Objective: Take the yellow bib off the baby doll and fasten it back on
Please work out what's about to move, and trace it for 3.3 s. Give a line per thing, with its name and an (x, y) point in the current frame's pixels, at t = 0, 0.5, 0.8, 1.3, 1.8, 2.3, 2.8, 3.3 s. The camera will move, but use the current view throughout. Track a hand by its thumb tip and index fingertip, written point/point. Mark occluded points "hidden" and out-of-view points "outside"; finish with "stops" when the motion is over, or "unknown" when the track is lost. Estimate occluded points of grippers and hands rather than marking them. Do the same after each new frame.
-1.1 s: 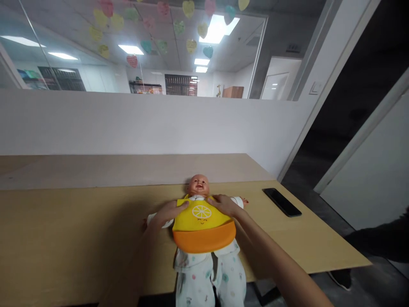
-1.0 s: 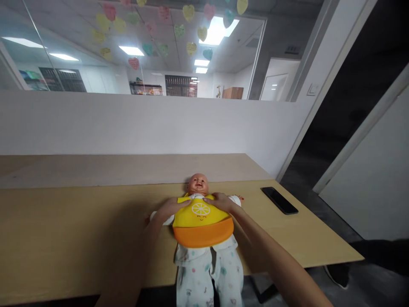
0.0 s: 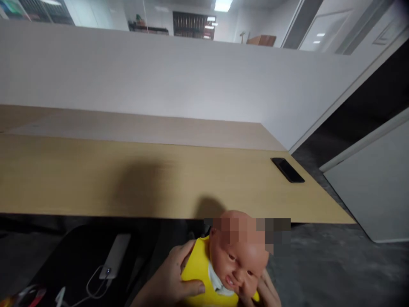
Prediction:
baby doll in white pajamas: (231, 271) (241, 300) outside outside stops
yellow bib with orange pocket: (201, 281) (198, 299) outside (199, 292) (196, 300) (197, 302) (196, 300) (196, 298)
left hand: (206, 291)/(208, 246) outside/(210, 288) (208, 305)/(212, 306) (205, 272)/(203, 278) (208, 269)/(210, 279) (212, 273)/(197, 287) (205, 277)/(199, 286) (204, 278)/(200, 282)

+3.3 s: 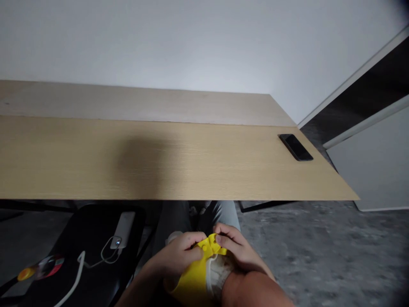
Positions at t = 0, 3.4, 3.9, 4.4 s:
baby doll in white pajamas: (230, 286) (211, 170) (206, 158) (206, 158)
yellow bib with orange pocket: (198, 270) (211, 164) (205, 162) (205, 153)
right hand: (215, 237)/(218, 243) (223, 137)/(229, 141) (227, 139)/(223, 141) (232, 131)/(234, 123)

